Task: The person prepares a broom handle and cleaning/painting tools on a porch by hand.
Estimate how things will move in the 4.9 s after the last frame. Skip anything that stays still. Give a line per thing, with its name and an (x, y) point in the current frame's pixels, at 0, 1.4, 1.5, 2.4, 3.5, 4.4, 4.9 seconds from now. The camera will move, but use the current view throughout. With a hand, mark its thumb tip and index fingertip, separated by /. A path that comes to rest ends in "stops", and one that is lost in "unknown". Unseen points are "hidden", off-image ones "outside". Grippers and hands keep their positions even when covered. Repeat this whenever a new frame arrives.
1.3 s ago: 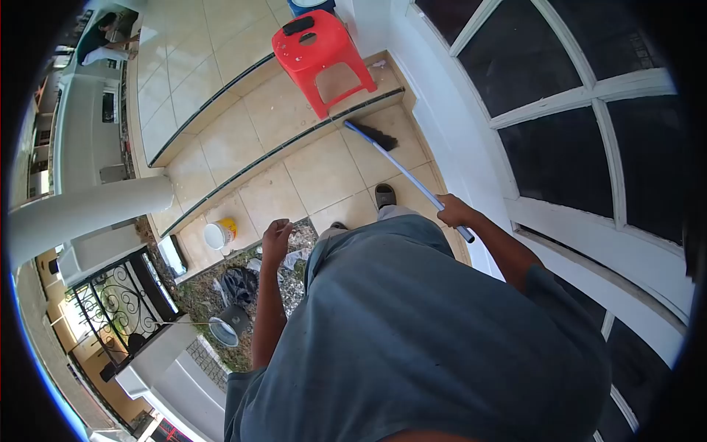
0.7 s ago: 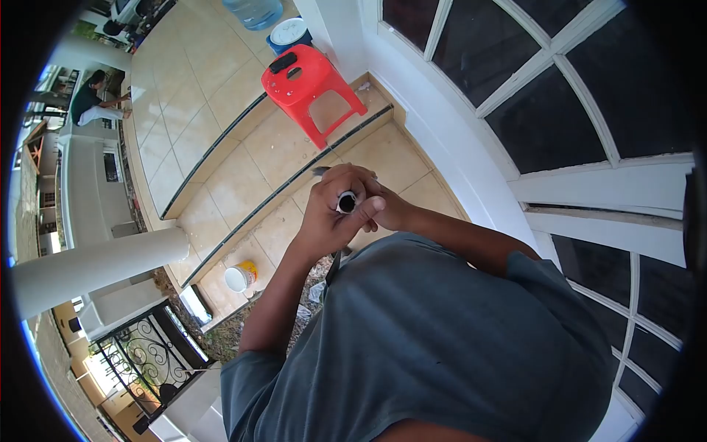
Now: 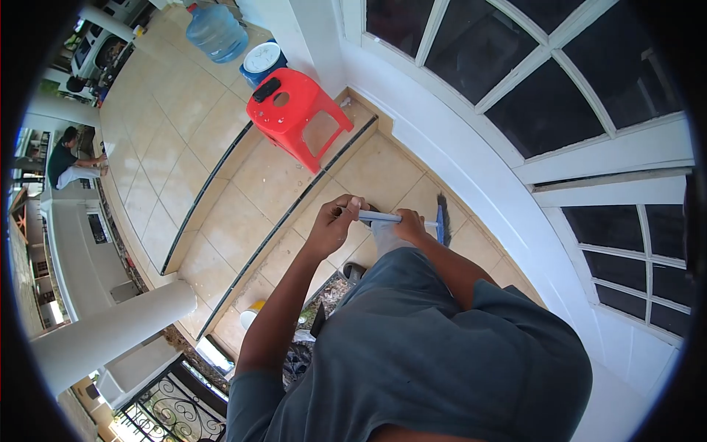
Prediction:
blue broom with black bristles: (389, 218) (321, 124) (319, 127) (313, 148) (305, 245) (309, 322) (312, 334)
left hand: (356, 198)/(355, 220) (280, 104)/(288, 113) (285, 101)/(292, 111) (282, 129)/(290, 139) (272, 273)/(281, 282) (278, 381)/(290, 387) (300, 373)/(311, 379)
right hand: (395, 217)/(397, 220) (335, 139)/(332, 139) (330, 148)/(326, 148) (317, 168)/(323, 169) (319, 233)/(318, 233) (326, 309)/(323, 307) (316, 328)/(319, 326)

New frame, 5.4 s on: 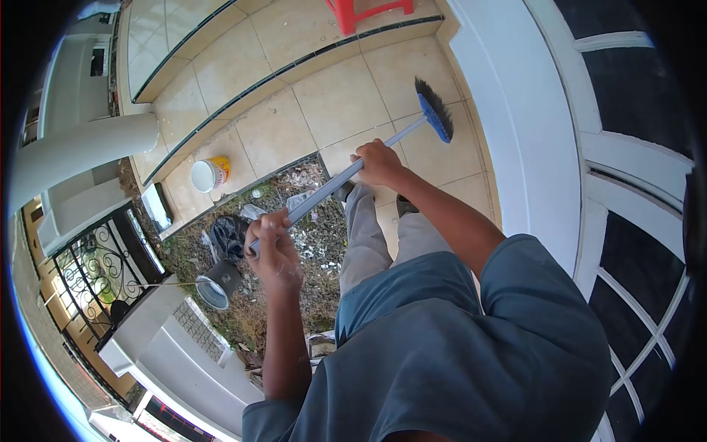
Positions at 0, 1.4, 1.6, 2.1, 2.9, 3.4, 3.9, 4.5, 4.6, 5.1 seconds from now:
blue broom with black bristles: (348, 173) (381, 259) (366, 309) (480, 313) (434, 211) (414, 184) (265, 294) (295, 295) (295, 310) (431, 294)
left hand: (265, 219)/(270, 239) (456, 308)/(444, 330) outside (483, 324)/(479, 332) (418, 253)/(425, 266) (366, 207)/(373, 218) (218, 374)/(234, 385) (260, 340)/(266, 354) (301, 362)/(297, 377) (402, 322)/(404, 332)
right hand: (357, 161)/(364, 162) (340, 242)/(348, 242) (328, 284)/(339, 276) (472, 299)/(475, 297) (414, 200)/(414, 193) (414, 178)/(414, 174) (273, 280)/(272, 273) (301, 275)/(303, 273) (287, 286)/(293, 286) (434, 270)/(439, 270)

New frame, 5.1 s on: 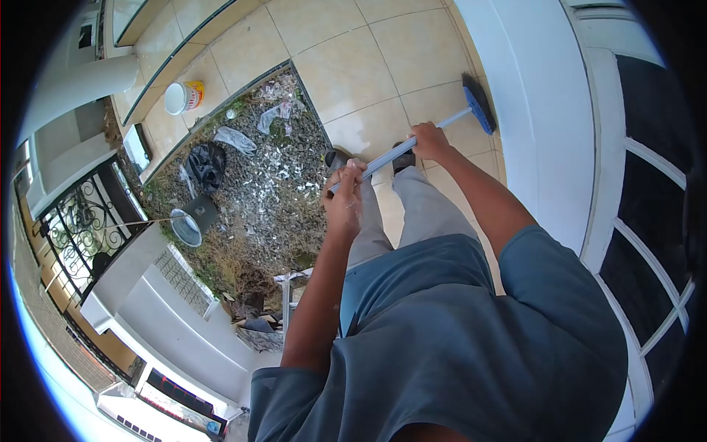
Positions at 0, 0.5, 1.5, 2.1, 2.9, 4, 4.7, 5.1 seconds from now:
blue broom with black bristles: (401, 149) (321, 244) (330, 336) (435, 308) (473, 354) (522, 344) (505, 337) (498, 331)
left hand: (350, 163)/(353, 181) (365, 338)/(356, 341) (344, 401)/(342, 402) (425, 350)/(426, 357) (459, 388)/(450, 390) (538, 354)/(532, 355) (505, 376)/(500, 377) (506, 348)/(500, 352)
right hand: (410, 139)/(417, 140) (295, 216)/(306, 213) (316, 300)/(321, 298) (427, 280)/(430, 281) (468, 329)/(468, 328) (512, 331)/(510, 331) (491, 314)/(490, 310) (491, 312)/(491, 312)

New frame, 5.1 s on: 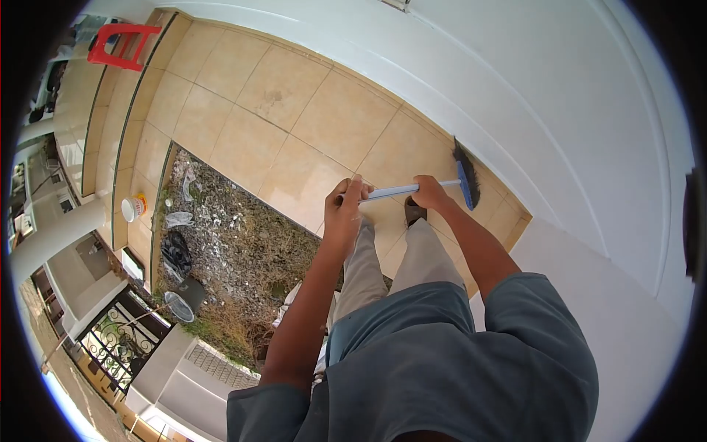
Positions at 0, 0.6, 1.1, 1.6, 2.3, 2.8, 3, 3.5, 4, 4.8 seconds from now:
blue broom with black bristles: (407, 189) (241, 219) (288, 209) (150, 258) (242, 85) (161, 94) (140, 99) (138, 127) (147, 148) (94, 215)
left hand: (358, 178)/(362, 196) (184, 274)/(196, 282) (239, 239)/(232, 256) (114, 322)/(117, 343) (189, 71)/(181, 81) (109, 108)/(104, 115) (84, 124)/(78, 137) (95, 130)/(89, 140) (98, 202)/(96, 214) (63, 258)/(64, 271)
right hand: (415, 188)/(417, 189) (260, 213)/(259, 211) (311, 197)/(318, 195) (178, 250)/(183, 243) (274, 98)/(277, 100) (189, 105)/(189, 107) (169, 111)/(169, 112) (168, 142)/(167, 143) (174, 150)/(180, 145) (119, 211)/(122, 208)

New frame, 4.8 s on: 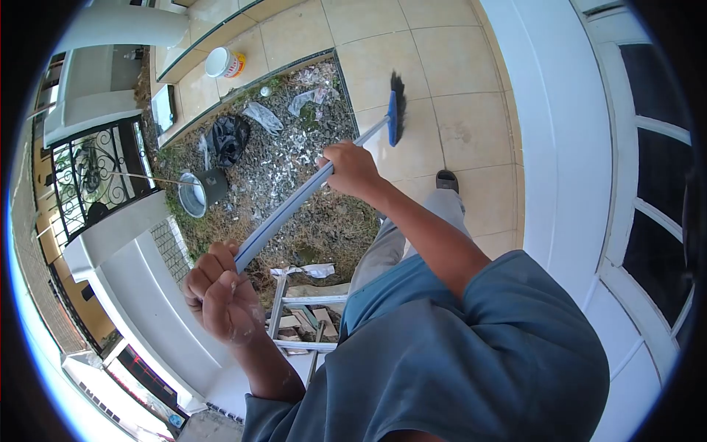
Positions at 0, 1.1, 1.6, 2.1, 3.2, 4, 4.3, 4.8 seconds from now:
blue broom with black bristles: (320, 177) (408, 3) (345, 8) outside outside outside (210, 21) (192, 40)
left hand: (230, 278)/(218, 304) outside outside outside outside outside (161, 45)/(171, 36) (145, 69)/(156, 61)
right hand: (325, 166)/(332, 167) (413, 30)/(420, 38) (319, 39)/(327, 46) (411, 16)/(417, 19) outside outside (233, 28)/(235, 28) (222, 41)/(223, 41)

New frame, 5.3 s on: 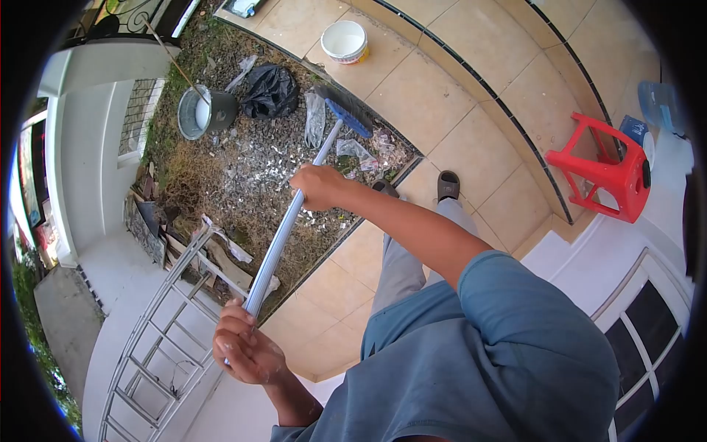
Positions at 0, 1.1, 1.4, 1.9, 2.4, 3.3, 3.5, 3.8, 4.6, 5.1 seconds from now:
blue broom with black bristles: (295, 206) (262, 264) (243, 347) (228, 270) (178, 73) (244, 30) (255, 29) (257, 28) outside outside
white and yellow paint bucket: (346, 43) (346, 43) (346, 43) (346, 43) (346, 43) (346, 43) (345, 45) (348, 49) outside outside
left hand: (218, 340)/(247, 347) (201, 414)/(212, 411) (203, 344)/(209, 364) (208, 240)/(204, 283) (158, 79)/(142, 133) (227, 26)/(214, 32) (232, 16)/(217, 17) (232, 13)/(218, 10) outside unknown
right hand: (304, 200)/(307, 193) (320, 246)/(302, 232) (547, 188)/(549, 185) (537, 210)/(541, 214) outside (353, 12)/(353, 12) (351, 22)/(351, 19) (355, 25)/(352, 23) outside outside

